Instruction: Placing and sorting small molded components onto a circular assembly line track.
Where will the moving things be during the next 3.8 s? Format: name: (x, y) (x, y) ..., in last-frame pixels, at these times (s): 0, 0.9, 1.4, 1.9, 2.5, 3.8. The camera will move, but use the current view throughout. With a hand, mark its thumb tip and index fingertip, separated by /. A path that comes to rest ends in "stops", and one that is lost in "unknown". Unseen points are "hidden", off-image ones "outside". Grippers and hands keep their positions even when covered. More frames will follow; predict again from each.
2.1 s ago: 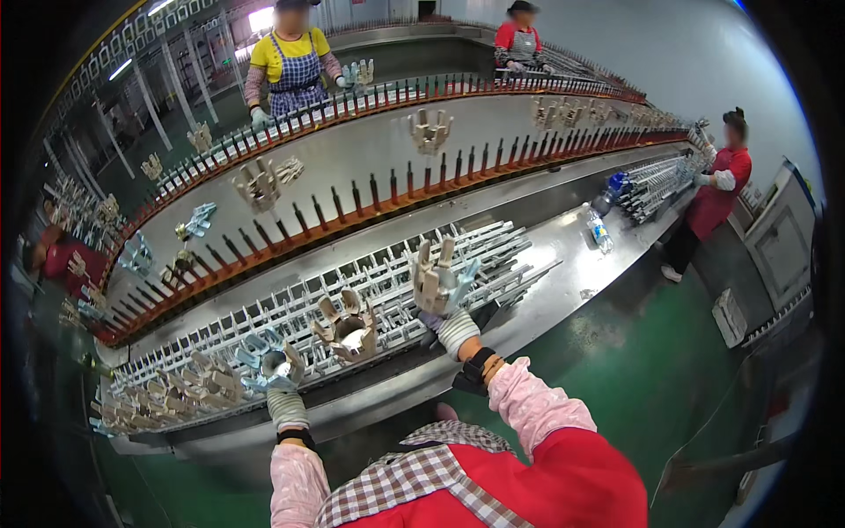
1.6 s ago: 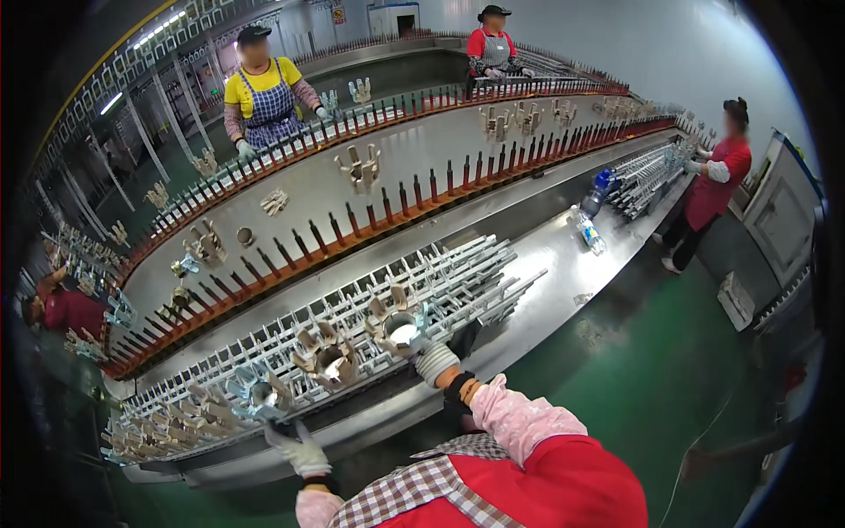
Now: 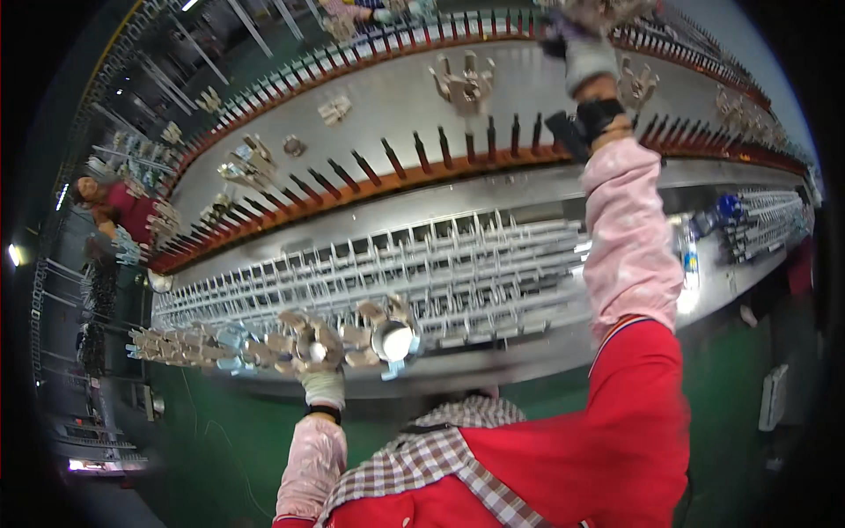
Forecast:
long metal rack loaded with pronged parts: (323, 366) (297, 326) (284, 326) (310, 372) (168, 472) (73, 356)
beige and blue pronged component: (387, 337) (387, 337) (484, 270) (338, 188) (108, 489) hidden
beige pronged component: (597, 13) (557, 266) (580, 273) (472, 19) hidden hidden
left hand: (341, 358)/(329, 341) (333, 344)/(315, 326) (319, 318)/(293, 304) (317, 366)/(303, 365) (193, 454)/(194, 452) (112, 327)/(111, 324)
right hand: (570, 49)/(566, 34) (541, 288)/(540, 271) (590, 249)/(578, 228) (608, 242)/(607, 198) (345, 342)/(338, 315) (217, 282)/(223, 266)

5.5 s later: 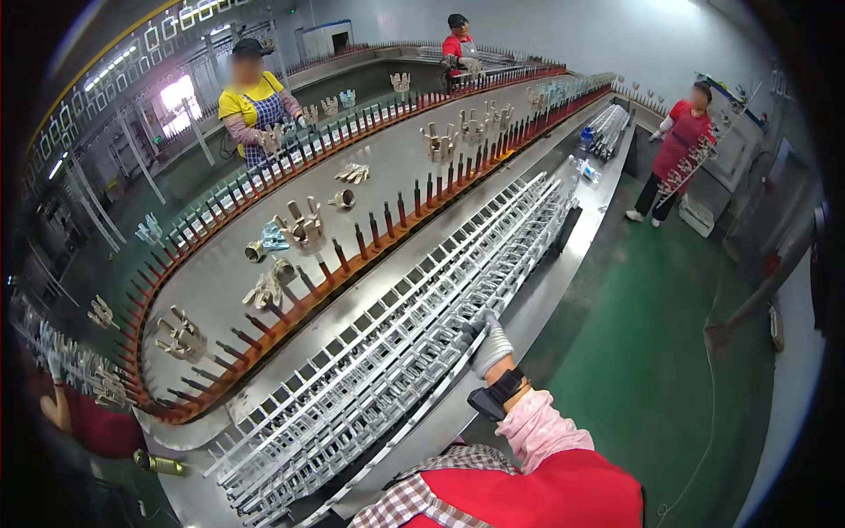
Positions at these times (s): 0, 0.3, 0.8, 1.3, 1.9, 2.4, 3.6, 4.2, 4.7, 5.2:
long metal rack with pegs: (442, 383) (470, 366) (480, 350) (512, 331) (524, 329) (531, 299) (515, 287) (523, 289) (530, 290) (534, 293)
beige pronged component: hidden hidden hidden hidden hidden (570, 75) (570, 75) (570, 75) (525, 81) (447, 103)
left hand: outside outside outside/(284, 525) (288, 516)/(288, 507) (336, 489)/(336, 487) (383, 450)/(374, 449) (466, 237)/(449, 224) (444, 173)/(428, 180) (401, 191)/(388, 195) (352, 240)/(331, 244)
right hand: (490, 310)/(480, 325) (513, 299)/(504, 313) (526, 284)/(513, 294) (551, 226)/(552, 223) (559, 209)/(554, 213) (565, 190)/(559, 195) (568, 201)/(562, 189) (567, 195)/(567, 181) (572, 173)/(566, 176) (572, 175)/(566, 177)

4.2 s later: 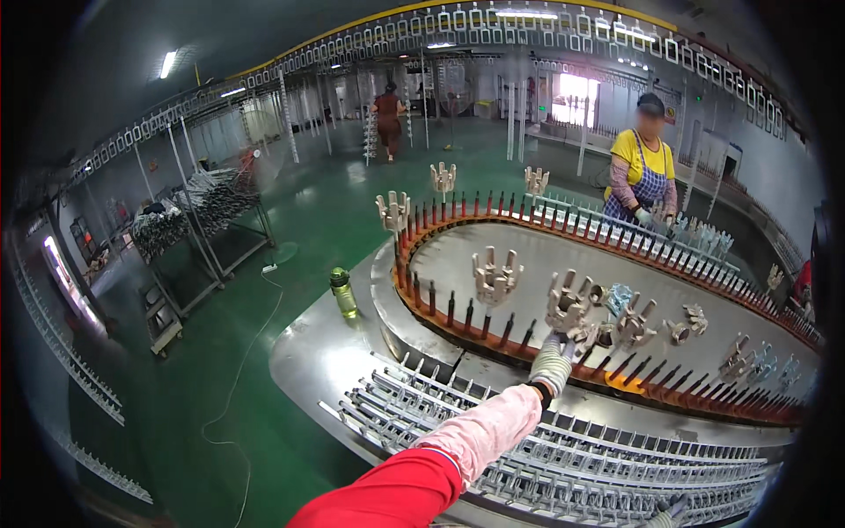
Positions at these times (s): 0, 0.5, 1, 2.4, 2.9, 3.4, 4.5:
long metal rack with pegs: (521, 496) (513, 501) (509, 504) (498, 486) (492, 491) (480, 482) (531, 494)
beige pronged component: (572, 304) (510, 281) (466, 249) (408, 421) (396, 430) (403, 423) (395, 411)
light blue pronged component: hidden (732, 346) (732, 346) (732, 346) (595, 301) (554, 402) (500, 477)
left hand: (571, 342)/(561, 335) (531, 318)/(524, 311) (457, 302)/(453, 292) (407, 442)/(416, 435) (400, 449)/(409, 441) (410, 447)/(411, 444) (402, 433)/(411, 421)
right hand: (665, 506)/(683, 497) (685, 493)/(683, 489) (683, 494)/(683, 490) (665, 429)/(667, 418) (577, 324)/(581, 324) (523, 424)/(521, 422) (546, 490)/(546, 474)

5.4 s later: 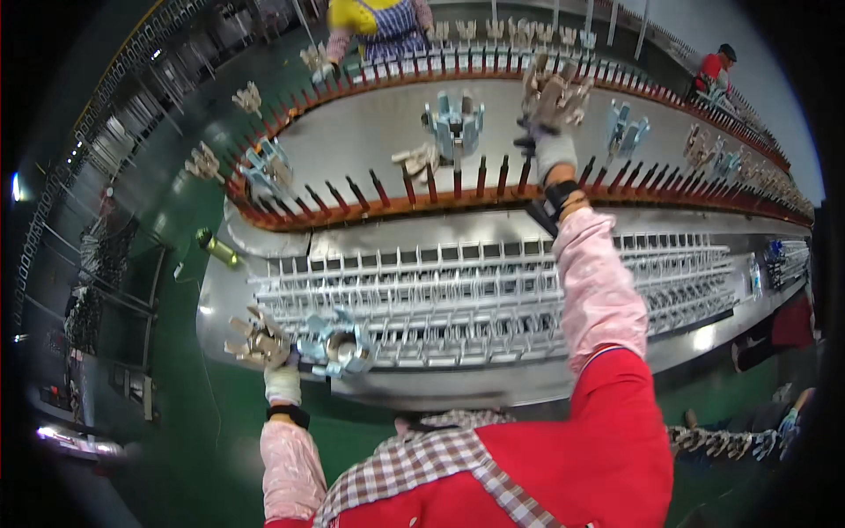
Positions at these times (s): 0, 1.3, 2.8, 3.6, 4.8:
long metal rack with pegs: (442, 362) (477, 354) (463, 355) (582, 363) (621, 343)
beige pronged component: (259, 341) (246, 347) (227, 375) (283, 391) (397, 386)
beige pronged component: (554, 95) (443, 357) stops
light blue pronged component: (626, 132) (626, 132) (586, 308) (593, 340) (628, 331)
beige pronged component: hidden hidden hidden (759, 169) (726, 245)
left hand: (291, 357)/(278, 345) (282, 359)/(276, 355) (280, 362)/(273, 359) (541, 410)/(534, 393) (605, 365)/(597, 366)
right hand: (519, 128)/(511, 129) (590, 245)/(587, 232) (580, 356)/(580, 349) (609, 371)/(599, 355) (692, 277)/(685, 270)

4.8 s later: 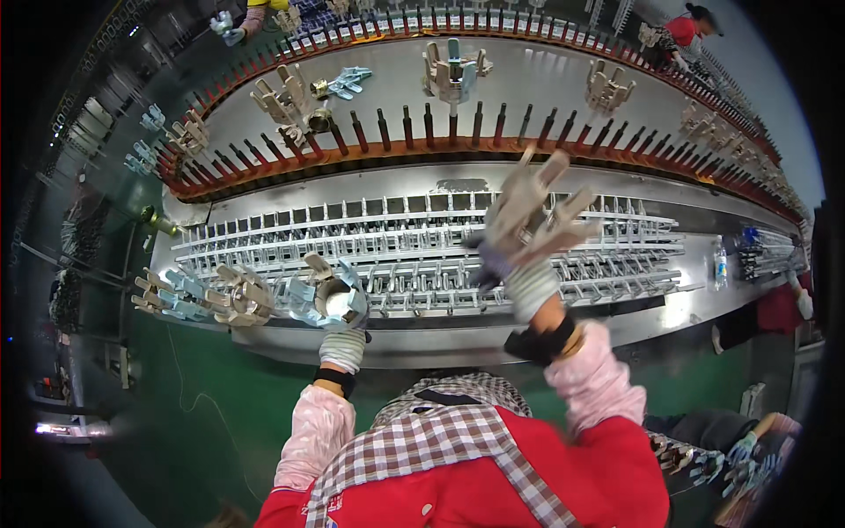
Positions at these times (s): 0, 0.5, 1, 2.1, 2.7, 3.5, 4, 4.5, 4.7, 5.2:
long metal rack with pegs: (389, 314) (414, 308) (431, 314) (480, 321) (533, 320) (601, 311) (621, 312) (621, 314) (597, 309) (605, 306)
beige pronged component: (154, 293) (143, 296) (145, 306) (159, 300) (127, 315) hidden hidden hidden hidden hidden
beige pronged component: (535, 214) (452, 283) (644, 276) stops
beige pronged component: hidden (705, 116) (705, 116) (705, 218) (654, 266) (682, 274) stops
beige pronged component: hidden hidden hidden hidden (784, 177) (784, 177) (747, 155) (766, 138) (778, 159) (712, 262)
left hand: (362, 332)/(360, 332) (358, 312)/(355, 298) (347, 308)/(341, 299) (395, 329)/(390, 331) (465, 326)/(435, 312) (598, 331)/(586, 301) (605, 309)/(599, 282) (610, 300)/(591, 276) (583, 312)/(562, 293) (603, 313)/(587, 293)
right hand: (493, 254)/(487, 244) (454, 317)/(454, 304) (610, 217)/(607, 202) (659, 259)/(656, 259) (620, 299)/(615, 296) (733, 251)/(724, 236) (725, 172)/(724, 172) (744, 132)/(736, 130) (729, 173)/(722, 165) (683, 292)/(679, 283)

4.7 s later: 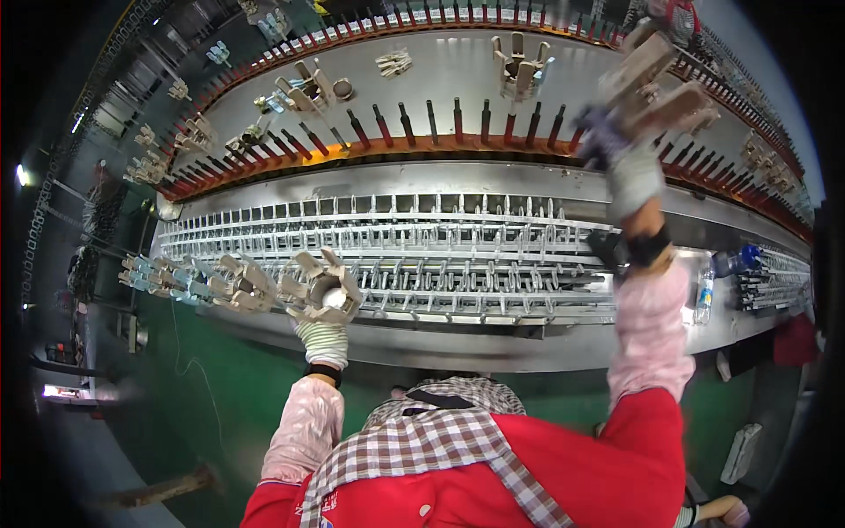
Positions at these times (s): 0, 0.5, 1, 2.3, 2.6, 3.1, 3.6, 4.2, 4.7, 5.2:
long metal rack with pegs: (343, 313) (337, 311) (339, 307) (346, 328) (357, 341) (378, 318) (378, 315) (389, 309) (394, 416) outside
beige pronged component: (244, 285) (244, 285) (244, 285) (244, 285) (244, 285) (244, 285) (244, 285) (276, 285) (232, 408) outside
beige pronged component: (321, 289) (321, 289) (321, 289) (321, 289) (321, 289) (321, 289) (321, 289) (387, 277) (316, 413) hidden
beige pronged component: (654, 90) (421, 287) (441, 277) (441, 318) (441, 318) (441, 318) (441, 318) (517, 273) (504, 381) hidden
beige pronged component: hidden hidden (745, 145) (694, 121) (718, 109) (670, 295) (659, 287) (645, 291) (747, 401) hidden
left hand: (301, 313)/(309, 296) (341, 318)/(322, 299) (337, 317)/(321, 297) (282, 323)/(292, 305) (333, 334)/(331, 315) (353, 329)/(338, 306) (361, 318)/(363, 302) (354, 310)/(346, 309) (346, 390)/(336, 375) (534, 504)/(535, 492)
right hand: (565, 142)/(556, 132) (444, 314)/(445, 302) (443, 310)/(444, 301) (672, 144)/(678, 144) (693, 109)/(684, 107) (604, 310)/(600, 296) (607, 296)/(607, 293) (601, 304)/(605, 298) (678, 397)/(685, 386) unknown

